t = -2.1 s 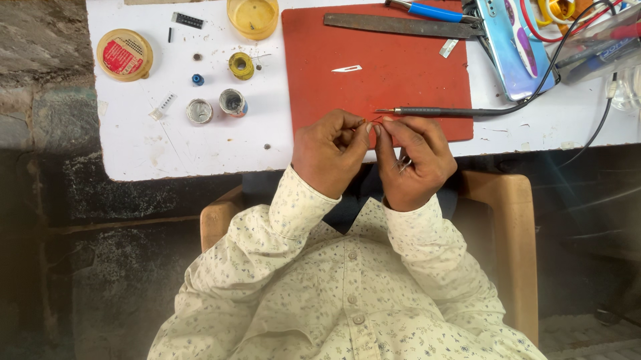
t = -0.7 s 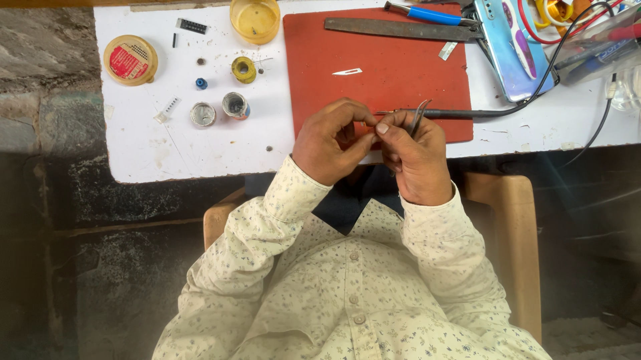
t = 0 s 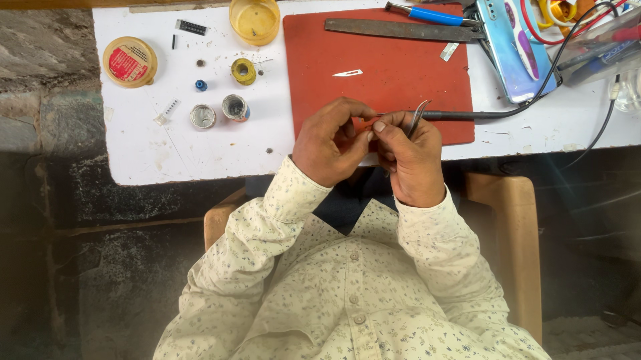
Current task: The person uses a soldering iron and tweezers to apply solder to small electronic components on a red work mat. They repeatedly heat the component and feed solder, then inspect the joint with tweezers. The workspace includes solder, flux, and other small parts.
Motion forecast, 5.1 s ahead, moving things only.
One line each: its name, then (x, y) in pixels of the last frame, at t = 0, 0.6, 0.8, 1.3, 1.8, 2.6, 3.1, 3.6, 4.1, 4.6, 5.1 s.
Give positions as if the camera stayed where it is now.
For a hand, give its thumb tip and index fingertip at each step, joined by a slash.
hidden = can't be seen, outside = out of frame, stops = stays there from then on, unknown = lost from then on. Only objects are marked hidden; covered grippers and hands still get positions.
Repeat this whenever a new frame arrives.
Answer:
curved metal tweezers: (415, 122) (405, 134) (405, 138) (403, 153) (392, 152) (392, 145) (392, 144) (430, 154) (434, 160) (453, 164) (432, 80)
black soldering iron: (435, 116) (435, 116) (435, 116) (435, 116) (435, 116) (435, 116) (435, 116) (435, 116) (435, 116) (416, 131) (419, 132)
small thin wire piece: (373, 123) (363, 136) (362, 139) (356, 144) (353, 142) (355, 148) (356, 148) (352, 145) (349, 140) (336, 141) (308, 133)
left hand: (366, 134)/(368, 117) (356, 141)/(354, 133) (356, 143)/(352, 136) (350, 143)/(343, 140) (349, 144)/(343, 141) (346, 155)/(351, 141) (347, 155)/(352, 139) (347, 151)/(348, 139) (345, 142)/(345, 132) (331, 144)/(327, 135) (305, 136)/(298, 128)
right hand: (381, 124)/(381, 129) (377, 134)/(374, 140) (376, 136)/(372, 143) (373, 150)/(370, 145) (359, 147)/(358, 147) (364, 146)/(363, 153) (367, 146)/(364, 153) (415, 158)/(410, 142) (427, 164)/(432, 145) (422, 154)/(430, 133) (428, 78)/(423, 61)

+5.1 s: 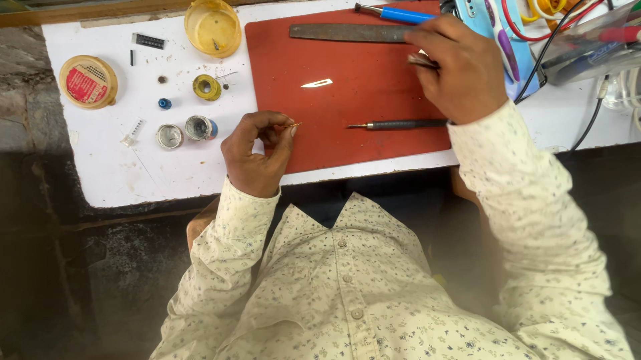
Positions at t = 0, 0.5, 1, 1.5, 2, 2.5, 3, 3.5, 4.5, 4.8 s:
curved metal tweezers: (424, 62) (411, 65) (416, 90) (437, 119) (435, 119) (378, 166) (385, 132) (339, 101) (471, 106) (460, 116)
black soldering iron: (405, 124) (405, 124) (405, 124) (405, 124) (410, 100) (416, 101) (425, 98) (433, 102) (431, 106) (427, 103)
flat metal file: (371, 33) (378, 44) (372, 80) (382, 89) (382, 89) (382, 89) (395, 87) (415, 83) (400, 103) (397, 105)
small thin wire piece: (294, 125) (293, 119) (272, 118) (311, 117) (315, 129) (320, 134) (332, 133) (361, 153) (369, 162) (360, 164)
left hand: (292, 128)/(283, 121) (293, 121)/(282, 114) (272, 120)/(254, 116) (308, 118)/(301, 111) (315, 134)/(307, 126) (320, 139)/(310, 130) (331, 136)/(323, 129) (360, 156)/(352, 151) (366, 166)/(359, 160) (358, 168)/(351, 162)
right hand: (420, 60)/(413, 42) (408, 60)/(404, 31) (414, 89)/(396, 63) (418, 120)/(411, 94) (419, 107)/(426, 94) (371, 143)/(369, 136) (374, 122)/(375, 114) (343, 98)/(334, 89) (442, 103)/(445, 81) (434, 112)/(442, 85)

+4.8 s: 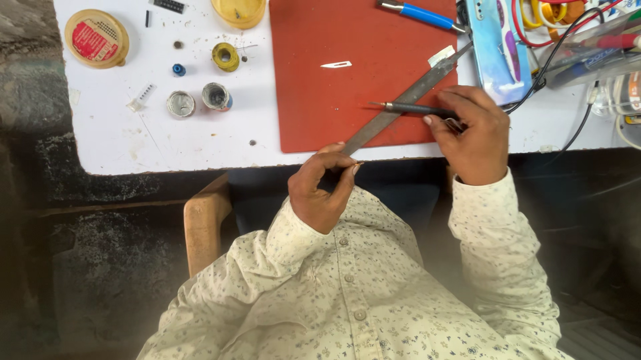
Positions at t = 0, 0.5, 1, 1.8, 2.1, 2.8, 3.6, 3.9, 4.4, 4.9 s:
curved metal tweezers: (454, 124) (422, 99) (443, 144) (395, 123) (391, 114) (375, 116) (386, 97) (399, 94) stops
black soldering iron: (423, 110) (393, 83) (409, 124) (416, 127) stops
flat metal file: (405, 103) (394, 92) stops
small thin wire piece: (358, 163) (374, 184) (371, 186) (315, 134) (325, 132) (330, 134) (331, 132) (330, 128) (333, 119) (335, 120)
left hand: (355, 167)/(349, 161) (371, 187)/(367, 180) (365, 191)/(362, 184) (312, 136)/(304, 132) (321, 136)/(315, 132) (327, 139)/(324, 134) (327, 138)/(322, 133) (327, 133)/(322, 130) (329, 124)/(324, 119) (329, 125)/(326, 120)
right hand: (429, 119)/(439, 94) (406, 90)/(409, 74) (428, 128)/(429, 112) (400, 135)/(395, 108) (399, 121)/(394, 103) (388, 117)/(383, 111) (397, 98)/(396, 95) (409, 101)/(410, 92) (406, 91)/(399, 82) (431, 84)/(417, 85)

